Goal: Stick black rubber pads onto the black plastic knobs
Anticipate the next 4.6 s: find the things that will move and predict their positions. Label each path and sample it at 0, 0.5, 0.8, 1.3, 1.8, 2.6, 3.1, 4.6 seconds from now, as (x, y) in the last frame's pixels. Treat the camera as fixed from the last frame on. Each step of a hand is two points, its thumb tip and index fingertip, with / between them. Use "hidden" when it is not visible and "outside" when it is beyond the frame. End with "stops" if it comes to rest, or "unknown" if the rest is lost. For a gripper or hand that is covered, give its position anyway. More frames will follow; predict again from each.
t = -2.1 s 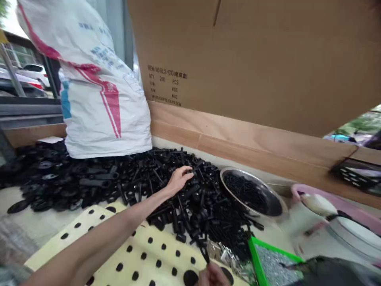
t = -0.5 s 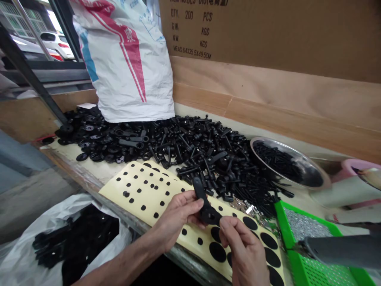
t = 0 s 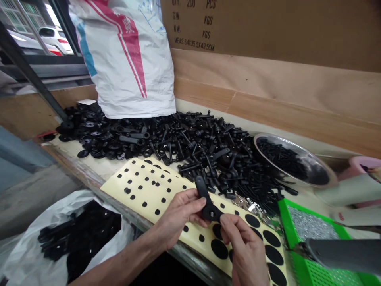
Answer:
black plastic knob: (205, 200) (204, 199) (204, 199) (204, 198) (199, 204) (188, 204) hidden hidden
black rubber ring pad: (213, 213) (210, 212) (210, 212) (211, 211) (207, 209) (195, 219) hidden hidden
left hand: (209, 198)/(214, 199) (209, 197)/(212, 199) (208, 197)/(213, 199) (212, 208)/(212, 199) (206, 213)/(206, 202) (193, 204)/(192, 200) (200, 224)/(208, 217) (220, 183)/(221, 179)
right hand: (223, 216)/(222, 230) (220, 214)/(219, 227) (220, 213)/(219, 225) (218, 211)/(217, 223) (214, 214)/(215, 213) (196, 227)/(196, 210) (229, 219)/(226, 217) (239, 227)/(238, 227)

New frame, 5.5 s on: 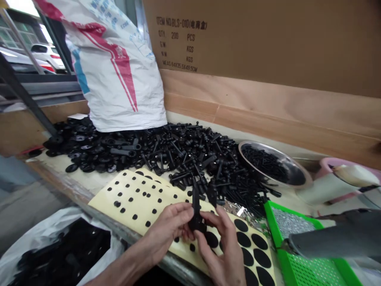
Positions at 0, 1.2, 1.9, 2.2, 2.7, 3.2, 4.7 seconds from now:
black plastic knob: (196, 213) (189, 210) (189, 209) (188, 208) (187, 208) (188, 208) (183, 214)
left hand: (196, 210)/(199, 211) (191, 209)/(197, 207) (192, 207)/(198, 206) (191, 207)/(197, 206) (190, 207)/(196, 205) (192, 206)/(198, 206) (189, 217)/(191, 211)
right hand: (203, 228)/(217, 205) (205, 226)/(205, 238) (204, 224)/(204, 234) (205, 223)/(204, 235) (204, 223)/(204, 236) (204, 222)/(205, 233) (204, 224)/(199, 223)

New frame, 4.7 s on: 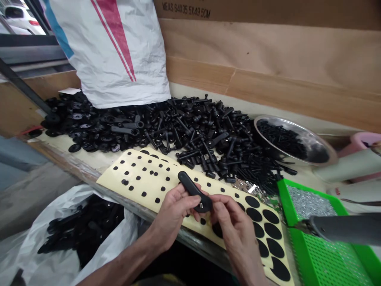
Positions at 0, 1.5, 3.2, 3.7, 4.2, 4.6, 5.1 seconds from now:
black plastic knob: hidden hidden hidden hidden (204, 190) (196, 187) (199, 188)
black rubber ring pad: hidden hidden hidden (249, 186) (234, 191) (221, 196) (208, 199)
right hand: (219, 203)/(211, 201) (245, 209)/(242, 208) unknown

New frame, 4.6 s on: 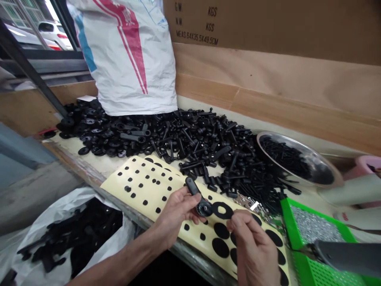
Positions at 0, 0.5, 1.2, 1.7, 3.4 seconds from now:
black rubber ring pad: (222, 211) (209, 213) (208, 213) (208, 211) hidden
left hand: (202, 194)/(204, 197) (205, 196)/(206, 200) (205, 195)/(207, 199) (206, 197)/(207, 198) (167, 225)/(177, 215)
right hand: (234, 215)/(233, 223) (219, 215)/(219, 227) (218, 213)/(219, 227) (218, 213)/(217, 222) (248, 244)/(246, 237)

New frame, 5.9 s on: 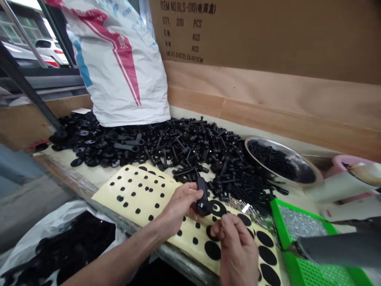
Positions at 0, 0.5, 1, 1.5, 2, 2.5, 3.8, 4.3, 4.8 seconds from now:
black plastic knob: (202, 197) (195, 203) (195, 200) (194, 201) (194, 200) (193, 199) (193, 199) (192, 199) (186, 202)
black rubber ring pad: (217, 208) (201, 215) (201, 213) (200, 213) (200, 212) (200, 213) (200, 212) (198, 213) (195, 214)
left hand: (205, 189)/(204, 192) (199, 198)/(201, 202) (199, 196)/(201, 200) (198, 196)/(200, 200) (197, 196)/(200, 201) (197, 195)/(200, 199) (198, 194)/(200, 199) (198, 208)/(197, 198) (193, 211)/(192, 201)
right hand: (225, 216)/(221, 224) (210, 220)/(208, 231) (208, 218)/(206, 228) (207, 218)/(206, 228) (207, 217)/(206, 229) (207, 217)/(206, 228) (206, 215)/(205, 224) (204, 215)/(204, 227) (199, 219)/(201, 218)

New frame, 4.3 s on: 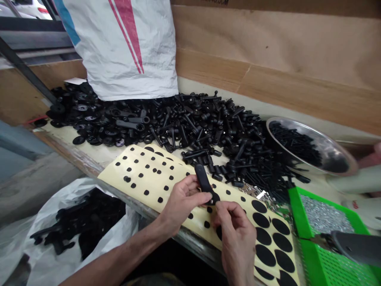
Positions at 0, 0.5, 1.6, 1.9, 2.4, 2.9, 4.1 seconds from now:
black rubber ring pad: hidden hidden (246, 245) (246, 245) (246, 253) (256, 244) (249, 244)
left hand: (213, 195)/(212, 184) (208, 197)/(206, 186) (185, 230)/(198, 221) (245, 265)/(246, 247) (241, 261)/(239, 250) (243, 221)/(249, 225) (247, 229)/(248, 236)
right hand: (219, 201)/(218, 212) (214, 206)/(215, 203) (257, 254)/(254, 247) (259, 252)/(257, 244) (258, 265)/(254, 269) (270, 254)/(266, 257) (257, 257)/(249, 249)

